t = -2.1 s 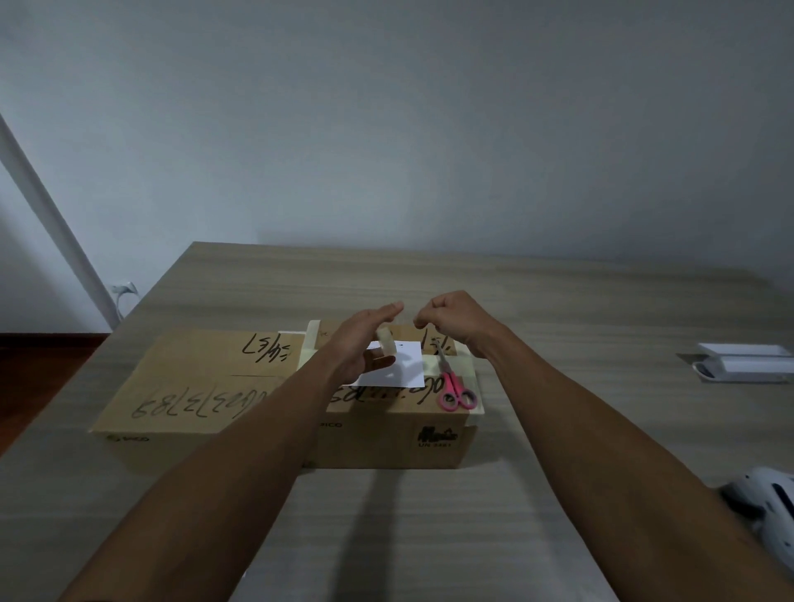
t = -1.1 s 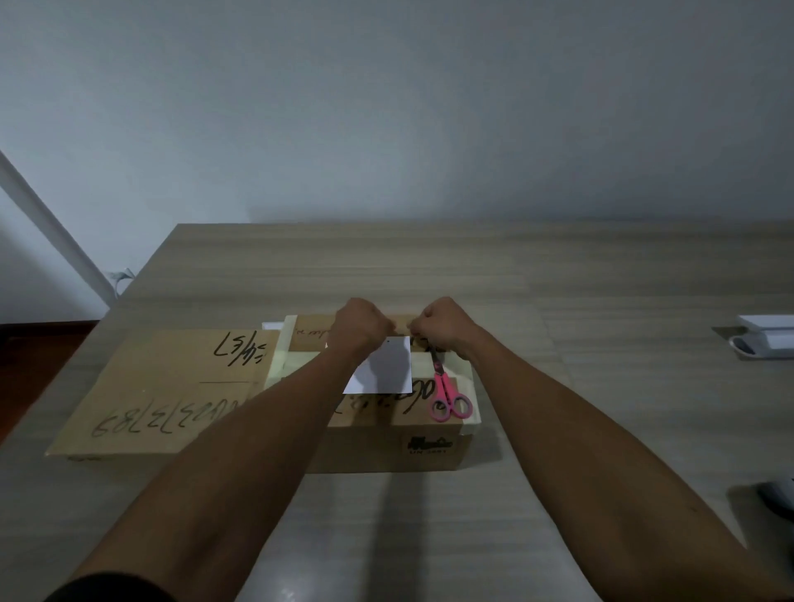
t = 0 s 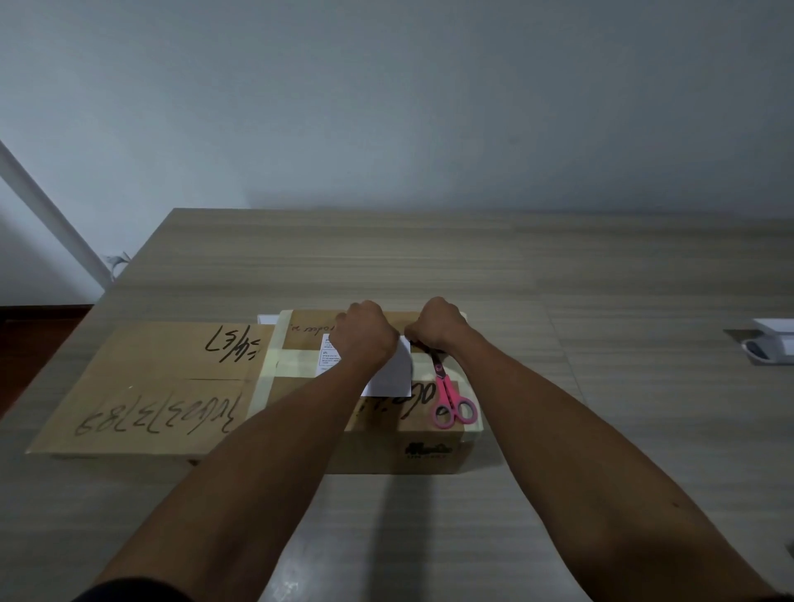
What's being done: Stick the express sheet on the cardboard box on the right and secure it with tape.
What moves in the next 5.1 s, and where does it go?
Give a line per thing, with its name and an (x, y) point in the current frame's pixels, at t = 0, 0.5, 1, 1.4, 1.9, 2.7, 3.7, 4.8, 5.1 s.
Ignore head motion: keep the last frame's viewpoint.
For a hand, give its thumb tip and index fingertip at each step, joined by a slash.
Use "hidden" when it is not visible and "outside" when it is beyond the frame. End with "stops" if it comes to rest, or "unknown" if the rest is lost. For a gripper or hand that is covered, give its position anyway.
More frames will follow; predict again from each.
small roll of clear tape: hidden hidden hidden (387, 365) (387, 392) (368, 384) (371, 403) (370, 402) (357, 397)
left hand: (390, 332)/(377, 332) (389, 335)/(365, 322) (387, 310)/(386, 300) (399, 336)/(379, 294) (392, 369)/(374, 317) (378, 355)/(379, 355) (384, 382)/(379, 345) (367, 389)/(364, 338) (364, 402)/(358, 337)
right hand: (415, 336)/(427, 330) (407, 337)/(439, 326) (422, 305)/(431, 313) (417, 326)/(413, 334) (396, 360)/(385, 366) (384, 335)/(384, 341) (384, 326)/(386, 326) (432, 401)/(456, 408) (444, 419)/(461, 408)

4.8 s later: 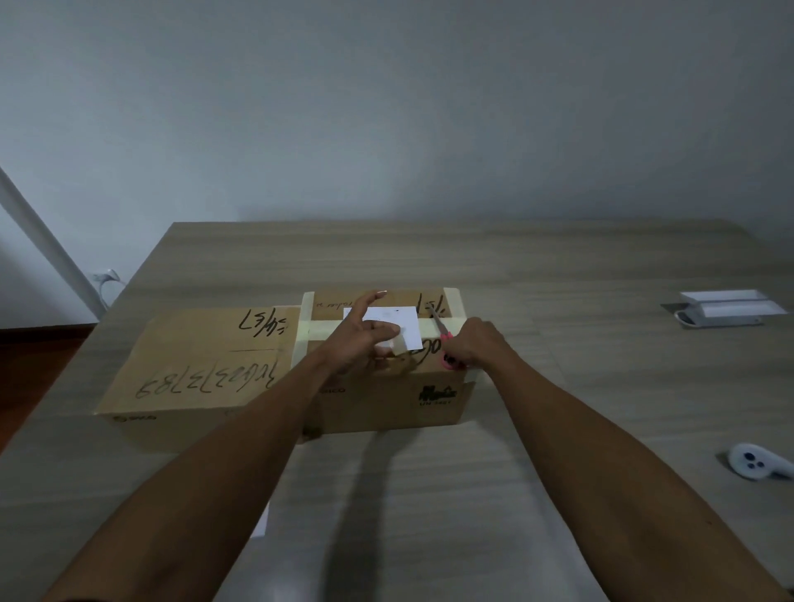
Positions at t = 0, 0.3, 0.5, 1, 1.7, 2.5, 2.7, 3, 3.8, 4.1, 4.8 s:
pink-handled scissors: (447, 338) (450, 341) (456, 334) (425, 317) (415, 336) (428, 335) (445, 334) (442, 344) stops
small roll of clear tape: (397, 343) (387, 339) (375, 341) (352, 334) (363, 347) (372, 352) (372, 355) (378, 352) (377, 347) (332, 330) (326, 332)
left hand: (396, 331)/(388, 295) (393, 341)/(384, 295) (381, 344)/(375, 297) (361, 327)/(356, 286) (370, 344)/(377, 303) (377, 351)/(385, 299) (379, 355)/(379, 297) (384, 348)/(374, 285) (381, 343)/(371, 276) (338, 328)/(315, 291) (348, 311)/(320, 295)
right hand: (441, 346)/(460, 350) (452, 360)/(464, 349) (463, 344)/(474, 333) (422, 343)/(442, 348) (436, 356)/(440, 357) (437, 353)/(454, 357) (445, 355)/(463, 344) (443, 371)/(453, 364) (377, 298)/(380, 304) (376, 297)/(382, 302) (364, 320)/(372, 325)

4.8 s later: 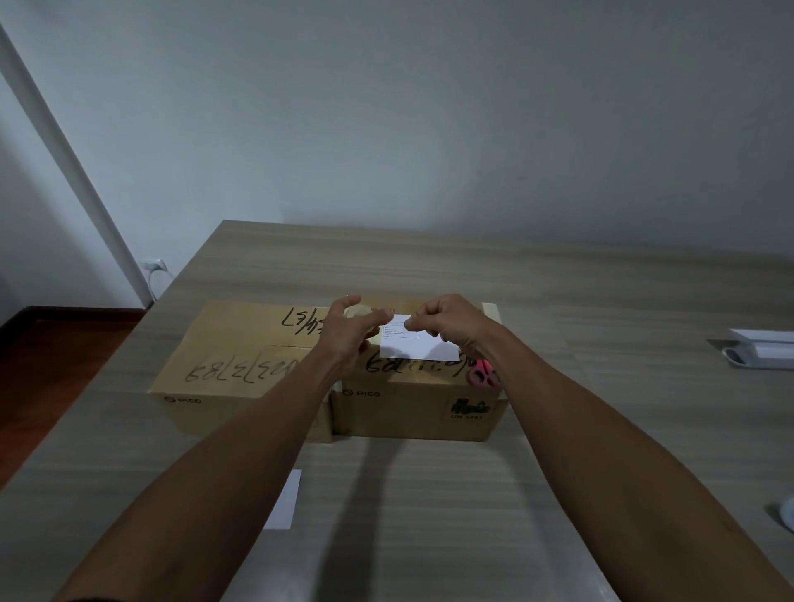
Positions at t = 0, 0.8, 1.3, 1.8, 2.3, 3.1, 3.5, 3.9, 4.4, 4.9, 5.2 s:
small roll of clear tape: (370, 335) (357, 343) (360, 344) (356, 342) (362, 347) (433, 335) (430, 341) (424, 342) (437, 350) (436, 350) (443, 350)
left hand: (393, 316)/(366, 299) (379, 349)/(344, 324) (373, 353)/(343, 328) (377, 356)/(334, 323) (384, 345)/(348, 313) (442, 339)/(420, 295) (440, 341)/(415, 303) (437, 319)/(434, 327) (448, 334)/(434, 340) (448, 343)/(434, 312) (455, 342)/(446, 304)
right hand: (408, 327)/(415, 332) (403, 354)/(412, 348) (400, 359)/(404, 355) (386, 360)/(411, 336) (409, 330)/(427, 344) (444, 329)/(434, 324) (445, 320)/(444, 324) (447, 296)/(447, 301) (453, 299)/(451, 301) (443, 299)/(445, 303) (446, 295)/(447, 298)

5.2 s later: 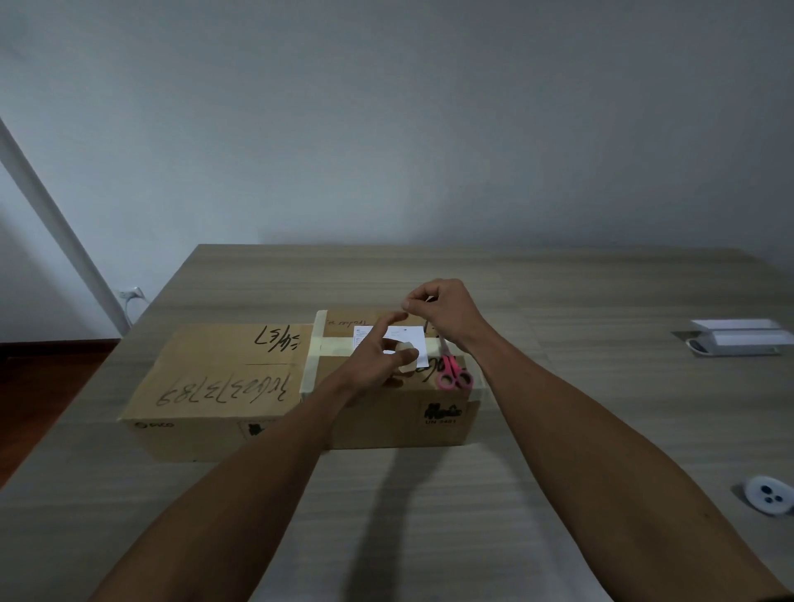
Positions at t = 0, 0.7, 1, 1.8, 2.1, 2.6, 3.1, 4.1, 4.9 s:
pink-handled scissors: (450, 365) (448, 361) (448, 360) (434, 344) (433, 344) (441, 350) (457, 356) (464, 343) (464, 343)
small roll of clear tape: (406, 356) (405, 358) (401, 351) (378, 342) (388, 344) (398, 352) (400, 354) (400, 361) (377, 336)
left hand: (417, 348)/(407, 312) (413, 349)/(404, 312) (409, 342)/(401, 309) (386, 346)/(387, 307) (392, 356)/(401, 312) (405, 360)/(409, 312) (409, 356)/(405, 303) (411, 373)/(419, 320) (382, 321)/(372, 318)
right hand: (406, 304)/(407, 306) (446, 379)/(460, 369) (450, 380)/(461, 366) (442, 369)/(461, 368) (444, 366)/(459, 367) (448, 368)/(465, 376) (458, 383)/(464, 375) (422, 318)/(420, 320) (421, 298)/(420, 298)

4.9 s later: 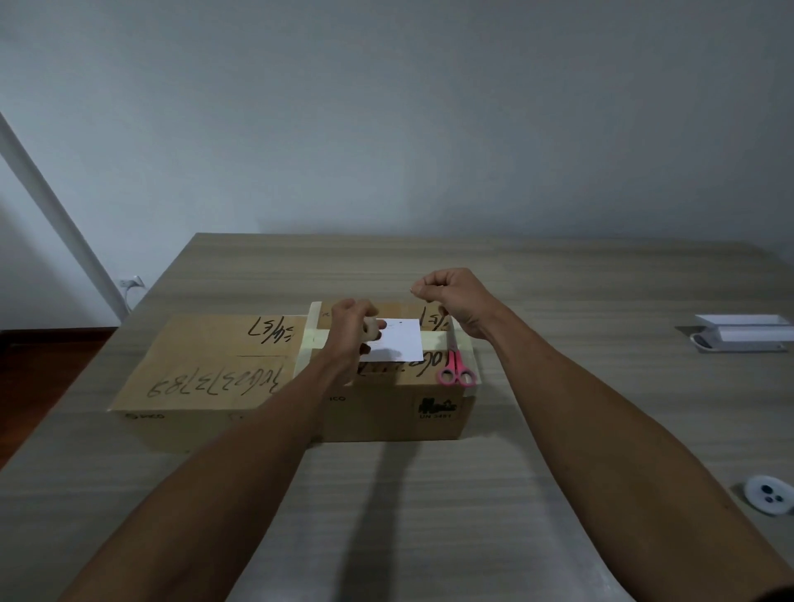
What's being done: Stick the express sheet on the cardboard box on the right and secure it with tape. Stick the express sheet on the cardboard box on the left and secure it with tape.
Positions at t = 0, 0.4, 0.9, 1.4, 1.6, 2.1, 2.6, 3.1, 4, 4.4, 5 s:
pink-handled scissors: (454, 360) (454, 360) (454, 360) (454, 360) (454, 360) (454, 360) (454, 355) (453, 352) (322, 448) (225, 530) (261, 561)
small roll of clear tape: (370, 329) (368, 317) hidden hidden hidden hidden hidden hidden (258, 449) (152, 522) (138, 574)
left hand: (375, 314)/(366, 310) (404, 316)/(364, 293) (397, 357)/(367, 336) (407, 359)/(363, 318) (406, 361)/(367, 320) (405, 360)/(369, 314) (400, 363)/(360, 308) (349, 345)/(329, 320) (272, 462)/(253, 436) (162, 539)/(152, 506) (148, 590)/(136, 558)
right hand: (415, 291)/(414, 291) (417, 298)/(419, 302) (418, 347)/(426, 349) (417, 359)/(425, 364) (421, 357)/(425, 361) (425, 359)/(443, 354) (435, 357)/(448, 350) (452, 350)/(461, 354) (330, 442)/(339, 443) (248, 526)/(259, 528) (257, 575)/(267, 587)

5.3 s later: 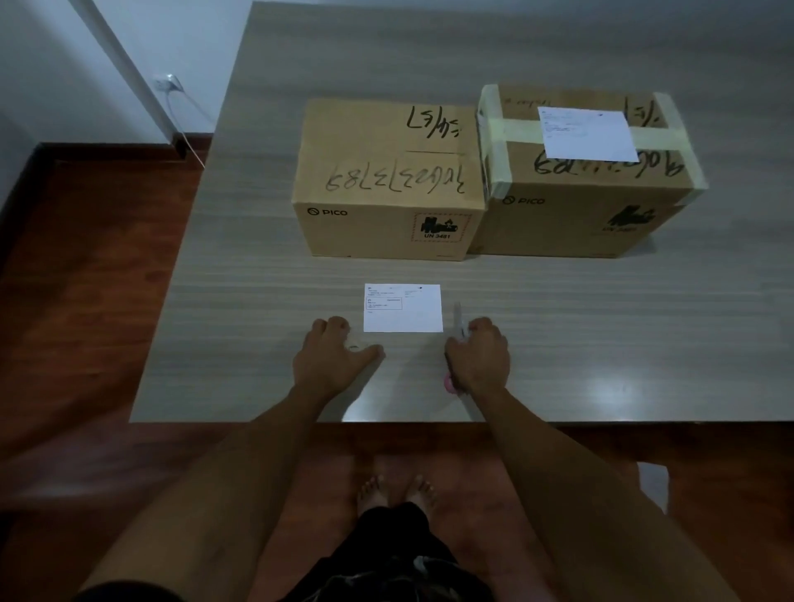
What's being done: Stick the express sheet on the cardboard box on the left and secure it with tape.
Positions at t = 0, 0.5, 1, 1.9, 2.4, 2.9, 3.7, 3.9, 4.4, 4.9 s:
white express sheet: (403, 308) (402, 310) (401, 309) (410, 163) (395, 152) stops
left hand: (381, 348)/(348, 326) (373, 328)/(369, 279) (369, 307)/(369, 293) (363, 167)/(365, 158) (352, 156)/(351, 138) (356, 160)/(358, 147) (340, 161)/(335, 148) (334, 195)/(329, 187) (356, 327)/(347, 320) (368, 361)/(356, 350)
right hand: (452, 343)/(466, 337) (432, 326)/(433, 278) (433, 314)/(432, 294) (456, 163)/(467, 144) (434, 153)/(437, 138) (429, 163)/(425, 158) (426, 156)/(427, 146) (421, 186)/(417, 186) (419, 290)/(414, 291) (450, 321)/(460, 314)

